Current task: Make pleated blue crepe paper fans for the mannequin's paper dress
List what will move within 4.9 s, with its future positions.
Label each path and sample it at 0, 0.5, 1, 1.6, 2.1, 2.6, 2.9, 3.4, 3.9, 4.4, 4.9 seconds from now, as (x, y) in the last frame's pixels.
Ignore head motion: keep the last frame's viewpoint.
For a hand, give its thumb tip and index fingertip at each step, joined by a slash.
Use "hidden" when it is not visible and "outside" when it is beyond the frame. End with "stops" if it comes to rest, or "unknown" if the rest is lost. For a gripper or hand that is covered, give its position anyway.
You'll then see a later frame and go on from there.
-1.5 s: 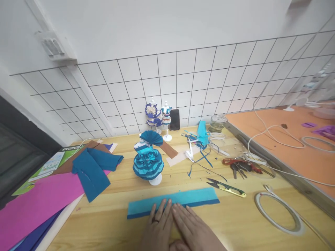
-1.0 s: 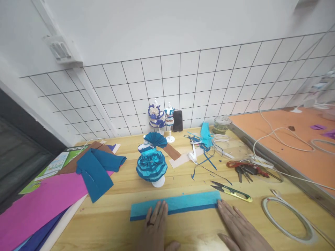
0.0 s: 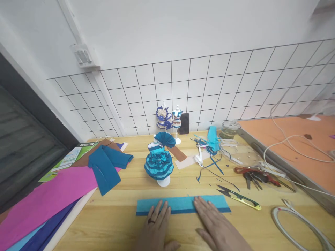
two-tone blue crepe paper strip: (182, 205) (182, 205) (182, 205) (184, 205) (191, 204) (187, 213) (185, 204) (178, 206) (176, 207) (176, 205) (179, 206)
left hand: (173, 243)/(174, 209) (148, 230)/(146, 204) (130, 204)/(129, 192) (143, 203)/(130, 186) (152, 209)/(138, 182) (139, 212)/(128, 185) (137, 211)/(120, 185) (127, 197)/(119, 183) (132, 195)/(125, 187) (130, 190)/(126, 183) (135, 193)/(134, 187)
right hand: (199, 228)/(192, 203) (209, 232)/(202, 206) (226, 218)/(217, 202) (226, 204)/(221, 197) (206, 205)/(197, 185) (208, 229)/(194, 217) (219, 222)/(210, 213) (223, 223)/(214, 217) (220, 225)/(211, 220) (218, 225)/(211, 220) (216, 223)/(214, 222)

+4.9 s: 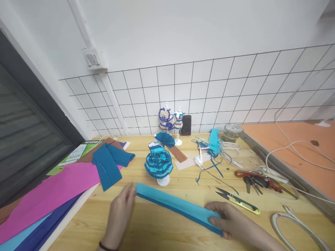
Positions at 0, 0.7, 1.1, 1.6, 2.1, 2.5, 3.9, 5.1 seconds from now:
two-tone blue crepe paper strip: (177, 205) (173, 203) (175, 203) (175, 203) (175, 203) (175, 203) (175, 206) (186, 206)
yellow and black thread snips: (238, 201) (238, 201) (238, 201) (238, 201) (238, 201) (237, 199) (231, 220) (235, 175)
left hand: (135, 190)/(135, 184) (171, 224)/(171, 210) (170, 225)/(171, 207) (174, 224)/(172, 207) (173, 225)/(173, 204) (174, 221)/(174, 202) (173, 209)/(175, 210) (192, 218)/(187, 219)
right hand: (213, 224)/(210, 223) (206, 220)/(198, 213) (202, 233)/(199, 229) (197, 228)/(192, 217) (211, 229)/(209, 216) (245, 210)/(232, 199) (221, 235)/(222, 228) (220, 177)/(227, 181)

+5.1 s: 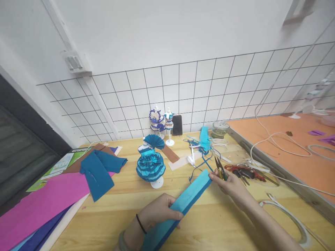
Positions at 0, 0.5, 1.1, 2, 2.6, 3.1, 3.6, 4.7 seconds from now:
two-tone blue crepe paper strip: (180, 207) (174, 204) (170, 204) (172, 212) (175, 209) (169, 206) (171, 211) (174, 212)
yellow and black thread snips: (221, 171) (202, 221) (204, 206) (219, 202) stops
left hand: (185, 218)/(181, 220) (183, 209)/(181, 208) (178, 205)/(178, 204) (179, 215)/(182, 213) (178, 214)/(183, 217) (172, 206)/(176, 207) (170, 192)/(171, 187) (171, 189)/(169, 186)
right hand: (209, 174)/(217, 177) (198, 208)/(198, 227) (202, 207)/(205, 215) (189, 200)/(181, 193) (190, 197)/(181, 188) (182, 202)/(176, 205) (177, 205)/(181, 211) (178, 221)/(184, 236)

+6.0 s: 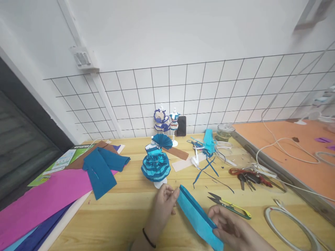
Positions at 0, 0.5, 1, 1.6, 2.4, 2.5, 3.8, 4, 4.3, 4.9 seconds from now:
two-tone blue crepe paper strip: (198, 219) (206, 236) (213, 237) (212, 230) (209, 224) (209, 224) (186, 220) (184, 224) (187, 231) (189, 230)
left hand: (178, 189)/(175, 194) (191, 230)/(191, 211) (190, 222)/(188, 220) (187, 217)/(187, 198) (186, 210)/(181, 207) (186, 210)/(180, 206) (186, 199)/(186, 198) (193, 213)/(193, 214) (200, 237)/(201, 234) (202, 245)/(199, 244)

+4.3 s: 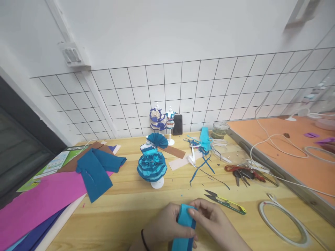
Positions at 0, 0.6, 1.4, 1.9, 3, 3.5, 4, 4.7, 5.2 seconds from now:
two-tone blue crepe paper strip: (184, 230) (185, 229) (172, 221) (171, 222) (166, 219) (171, 220) (174, 217) stops
yellow and black thread snips: (226, 202) (226, 202) (219, 202) (208, 207) (197, 201) (202, 201) (192, 217) stops
left hand: (196, 236)/(198, 233) (199, 243)/(196, 243) (180, 200)/(181, 211) (182, 201)/(184, 211) (175, 194)/(179, 206) (179, 194)/(183, 201) (170, 187)/(174, 183) (169, 187)/(173, 182) (167, 187)/(171, 184)
right hand: (189, 208)/(189, 214) (185, 206)/(190, 215) (223, 204)/(214, 197) (203, 210)/(195, 200) (196, 205)/(189, 195) (197, 204)/(192, 193) (185, 222)/(190, 223) (180, 219)/(187, 221) (185, 220)/(189, 222)

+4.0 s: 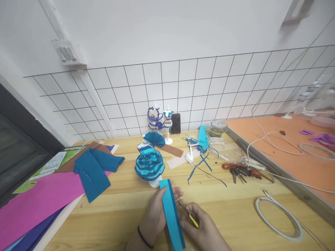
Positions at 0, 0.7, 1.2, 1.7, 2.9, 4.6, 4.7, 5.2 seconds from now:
two-tone blue crepe paper strip: (172, 215) (171, 215) (170, 214) (167, 212) (186, 207) (180, 203) (181, 203) (184, 208)
yellow and black thread snips: (189, 215) (187, 215) (189, 215) (190, 236) (211, 194) (212, 173) (215, 164) (209, 156)
left hand: (168, 186)/(172, 181) (167, 186)/(171, 181) (165, 186)/(169, 183) (163, 186)/(166, 183) (186, 221)/(172, 181) (192, 212)/(187, 183) (194, 222)/(191, 190) (192, 243)/(194, 207)
right hand: (182, 220)/(188, 221) (178, 217)/(184, 219) (182, 218)/(187, 219) (183, 238)/(184, 239) (198, 197)/(203, 198) (203, 189)/(200, 180) (205, 178)/(201, 166) (204, 168)/(202, 162)

